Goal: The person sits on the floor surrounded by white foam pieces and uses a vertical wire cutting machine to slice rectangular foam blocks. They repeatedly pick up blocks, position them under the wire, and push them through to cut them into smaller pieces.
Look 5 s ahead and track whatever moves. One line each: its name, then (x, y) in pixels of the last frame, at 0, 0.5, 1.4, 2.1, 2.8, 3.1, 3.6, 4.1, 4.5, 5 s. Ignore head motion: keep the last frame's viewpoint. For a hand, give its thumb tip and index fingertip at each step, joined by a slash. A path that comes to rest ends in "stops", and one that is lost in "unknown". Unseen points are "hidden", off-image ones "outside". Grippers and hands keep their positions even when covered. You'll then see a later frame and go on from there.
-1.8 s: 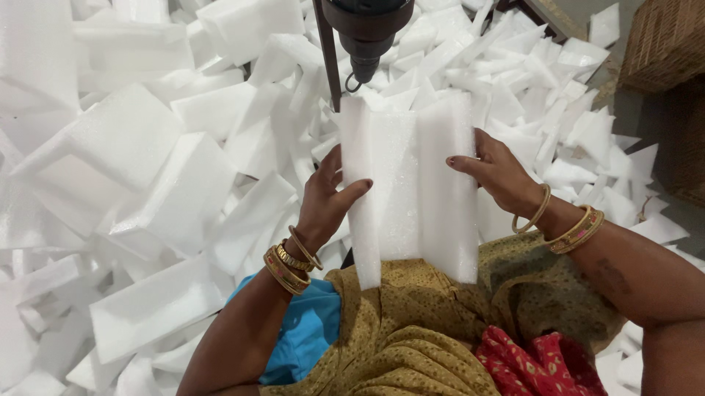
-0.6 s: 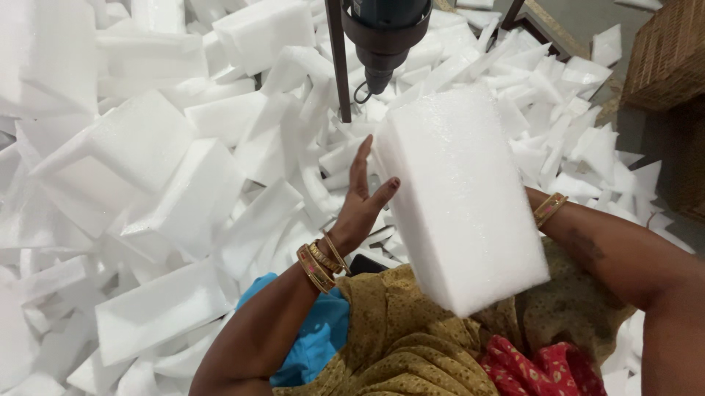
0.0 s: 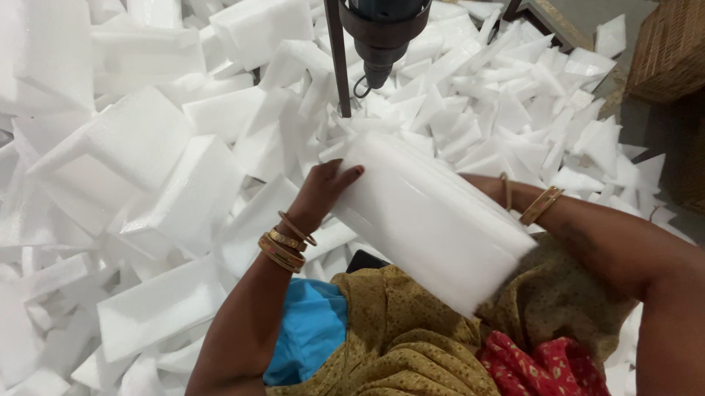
thick white foam block: (432, 220) (282, 204) hidden hidden hidden hidden hidden outside stops
white rectangular foam sheet: hidden (500, 216) (500, 216) (500, 216) (469, 197) (449, 185) (427, 165) (432, 183) (413, 188) (378, 204)
white rectangular foam sheet: hidden hidden hidden hidden hidden hidden hidden (319, 179) (362, 199) (349, 203)
left hand: (359, 170)/(360, 175) (246, 166)/(244, 161) (262, 133)/(263, 128) (347, 226)/(333, 215) (261, 184)/(248, 169) (276, 204)/(271, 198) (320, 197)/(299, 177) (316, 194)/(304, 190) (352, 183)/(353, 179) (362, 190)/(340, 185)
right hand: (446, 190)/(435, 188) (461, 183)/(457, 180) (464, 195)/(457, 180) (512, 154)/(525, 136) (477, 203)/(490, 186) (461, 182)/(472, 171) (439, 158)/(436, 156) (439, 173)/(440, 177) (415, 172)/(410, 168) (396, 178)/(400, 166)

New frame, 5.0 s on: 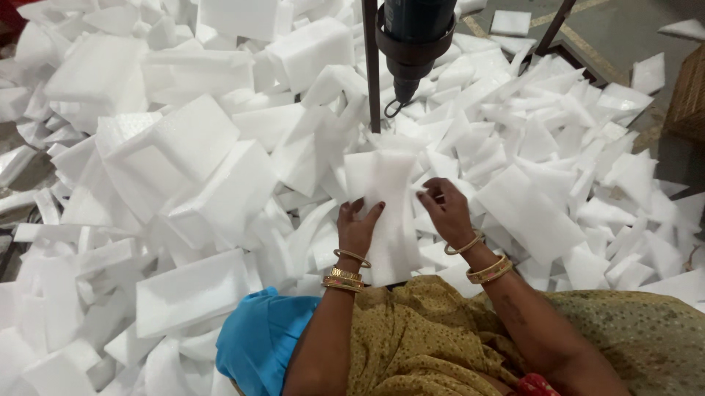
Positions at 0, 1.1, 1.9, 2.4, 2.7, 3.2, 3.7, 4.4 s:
white rectangular foam sheet: (397, 215) (388, 232) (401, 247) (394, 262) (399, 253) (412, 257) (395, 257) (404, 261)
white rectangular foam sheet: (371, 218) (373, 232) (382, 253) (385, 274) (388, 269) (393, 270) (384, 268) (387, 273)
left hand: (384, 206)/(364, 201) (387, 208)/(352, 182) (357, 198)/(348, 188) (360, 200)/(372, 195) (356, 196)/(359, 191) (362, 199)/(361, 189) (355, 198)/(362, 191) (355, 210)/(357, 201)
right hand: (417, 196)/(422, 186) (391, 216)/(399, 179) (426, 194)/(410, 176) (397, 213)/(385, 193) (402, 207)/(394, 188) (401, 203)/(398, 191) (394, 211)/(397, 187) (391, 219)/(394, 193)

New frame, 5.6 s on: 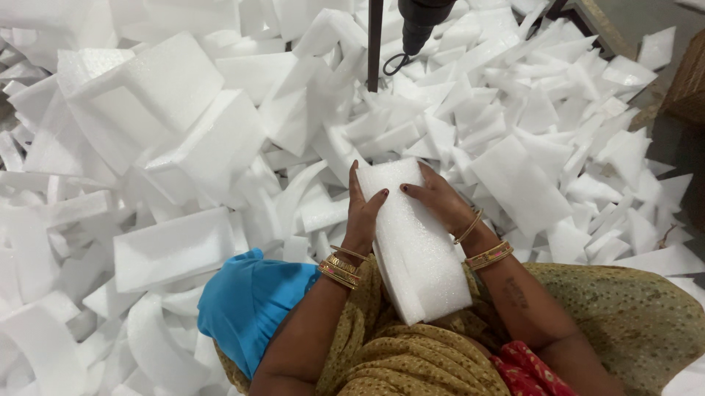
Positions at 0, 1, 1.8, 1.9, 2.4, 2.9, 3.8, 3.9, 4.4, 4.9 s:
white rectangular foam sheet: (424, 239) (434, 182) (450, 157) (453, 169) (430, 217) (425, 223) (453, 162) (466, 176) (443, 233) (449, 239)
white rectangular foam sheet: (397, 249) (405, 184) (419, 162) (418, 173) (399, 224) (412, 231) (452, 165) (464, 178) (416, 237) (418, 243)
left hand: (385, 194)/(354, 161) (374, 117)/(381, 97) (380, 85)/(389, 67) (382, 98)/(386, 75) (369, 149)/(360, 116) (382, 174)/(376, 156) (400, 187)/(398, 185) (409, 205)/(410, 201) (415, 206)/(412, 176) (417, 219)/(409, 180)
right hand: (401, 189)/(402, 165) (421, 129)/(417, 120) (438, 93)/(430, 89) (437, 107)/(434, 97) (413, 153)/(422, 129) (406, 184)/(414, 145) (562, 145)/(528, 133) (568, 145)/(530, 136) (458, 139)/(434, 161) (467, 152)/(442, 175)

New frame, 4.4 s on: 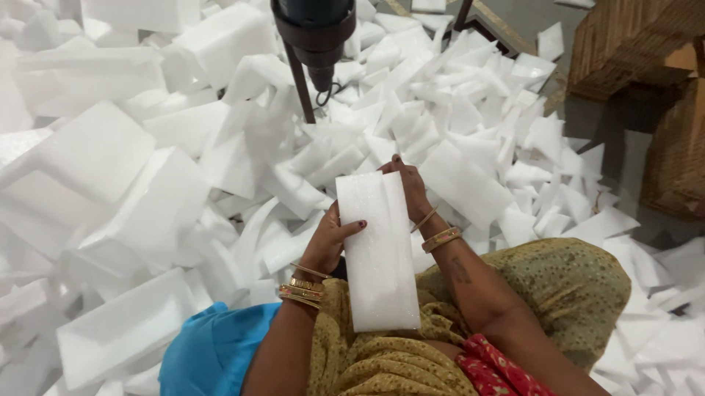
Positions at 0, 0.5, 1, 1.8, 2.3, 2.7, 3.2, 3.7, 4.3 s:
white rectangular foam sheet: (399, 244) (405, 248) (402, 253) (405, 254) (404, 250) (394, 225) (363, 149) (370, 191) (371, 220)
white rectangular foam sheet: (374, 253) (378, 258) (385, 259) (384, 260) (381, 256) (369, 233) (337, 157) (350, 200) (359, 227)
left hand: (365, 225)/(359, 196) (370, 237)/(358, 199) (379, 242)/(362, 201) (382, 245)/(341, 191) (378, 243)/(338, 189) (363, 219)/(321, 169) (328, 142)/(286, 103) (342, 193)/(287, 147) (350, 224)/(295, 178)
right hand: (396, 153)/(379, 176) (405, 163)/(388, 188) (409, 163)/(394, 185) (409, 196)/(379, 188) (393, 186)/(372, 180) (378, 159)/(354, 161) (342, 79)/(319, 87) (341, 123)/(325, 119) (347, 162)/(332, 149)

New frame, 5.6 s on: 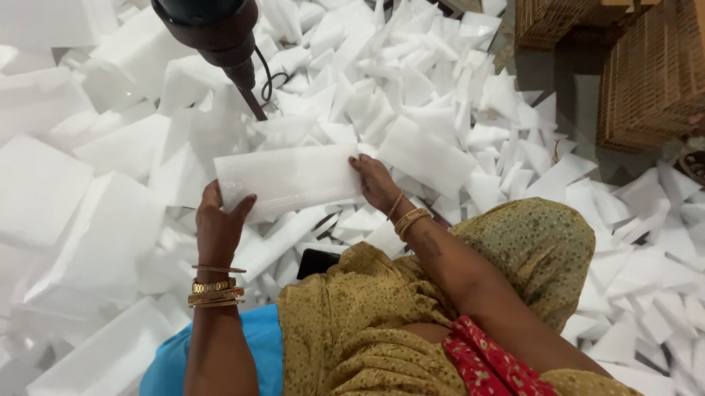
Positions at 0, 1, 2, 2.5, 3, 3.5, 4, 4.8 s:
white rectangular foam sheet: (289, 176) (311, 227) (348, 259) (351, 262) (347, 264) (346, 254) (328, 191) (318, 182)
white rectangular foam sheet: (290, 185) (307, 236) (334, 274) (337, 277) (334, 278) (332, 269) (315, 203) (302, 193)
white rectangular foam sheet: (425, 157) (393, 180) (353, 240) (353, 234) (349, 245) (353, 230) (334, 167) (324, 153)
left hand: (250, 197)/(226, 181) (238, 189)/(242, 191) (281, 205)/(278, 211) (286, 216)/(283, 208) (285, 214)/(285, 205) (282, 202)/(281, 190) (268, 138)/(267, 126) (253, 123)/(257, 112)
right hand: (352, 158)/(353, 164) (398, 172)/(407, 152) (349, 194)/(337, 195) (337, 195)/(326, 177) (334, 205)/(325, 188) (340, 190)/(334, 194) (324, 132)/(311, 142) (315, 119)/(297, 129)

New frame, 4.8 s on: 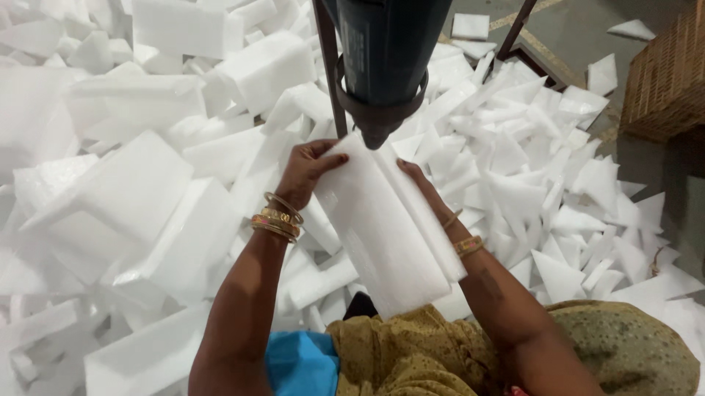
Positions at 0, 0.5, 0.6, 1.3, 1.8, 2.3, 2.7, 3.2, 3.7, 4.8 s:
white rectangular foam sheet: (388, 223) (372, 278) (370, 281) (327, 223) (404, 229) (370, 292) (353, 309) (346, 309) (346, 304) (383, 205)
white rectangular foam sheet: (370, 231) (354, 286) (352, 289) (327, 228) (404, 232) (364, 292) (348, 310) (341, 310) (341, 304) (377, 205)
white rectangular foam sheet: (419, 211) (397, 272) (395, 274) (329, 216) (403, 225) (377, 293) (360, 311) (353, 311) (353, 305) (391, 206)
left hand: (344, 157)/(348, 146) (342, 211)/(343, 199) (341, 215)/(341, 204) (271, 215)/(261, 211) (359, 271)/(359, 269) (307, 225)/(318, 206) (327, 239)/(337, 208) (333, 239)/(323, 217) (332, 227)/(324, 209) (360, 143)/(352, 125)
right hand: (400, 162)/(378, 166) (382, 223)/(375, 186) (381, 227)/(373, 191) (425, 208)/(408, 210) (472, 197)/(465, 195) (417, 217)/(406, 213) (383, 246)/(386, 224) (373, 256)/(373, 224) (372, 254)/(375, 220) (407, 165)/(405, 134)

